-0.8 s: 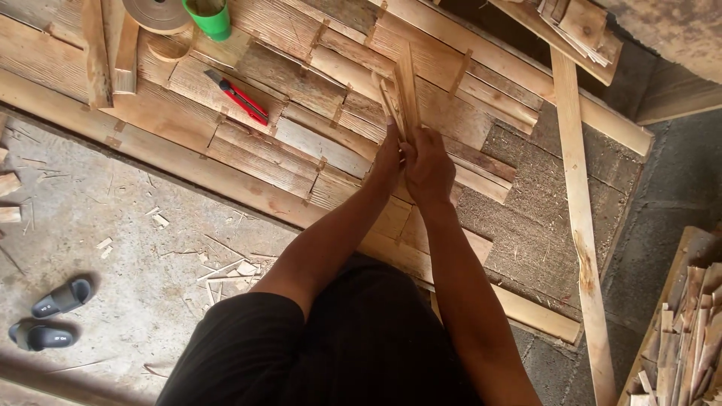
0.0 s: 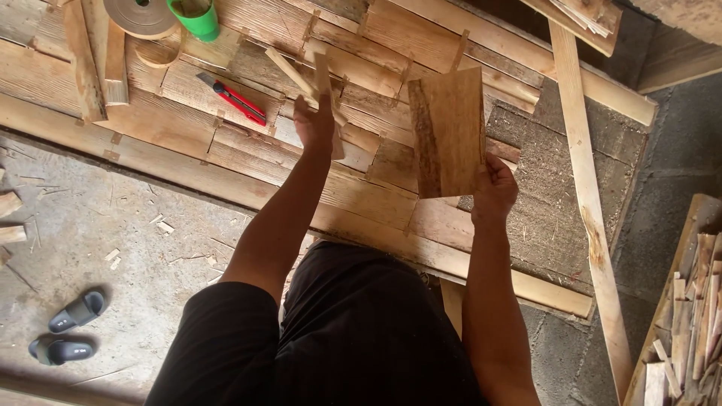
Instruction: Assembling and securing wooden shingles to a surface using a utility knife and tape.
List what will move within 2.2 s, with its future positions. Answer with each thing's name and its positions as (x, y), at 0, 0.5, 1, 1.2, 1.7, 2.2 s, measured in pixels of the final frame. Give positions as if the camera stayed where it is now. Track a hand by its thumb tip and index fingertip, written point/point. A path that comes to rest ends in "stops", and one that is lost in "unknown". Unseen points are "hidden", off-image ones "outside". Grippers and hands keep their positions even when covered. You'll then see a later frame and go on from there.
wide wooden shingle with dark bark edge: (448, 133) (423, 188) (419, 189) (417, 189) (426, 186) (419, 185)
left hand: (325, 89)/(302, 95) (373, 183)/(373, 179) (372, 195)/(371, 196) (371, 198)/(369, 198) (372, 196)/(368, 191) (368, 196)/(362, 191)
right hand: (480, 167)/(486, 156) (468, 201)/(474, 186) (466, 212)/(471, 206) (454, 221)/(462, 210) (462, 210)/(470, 199) (456, 205)/(462, 195)

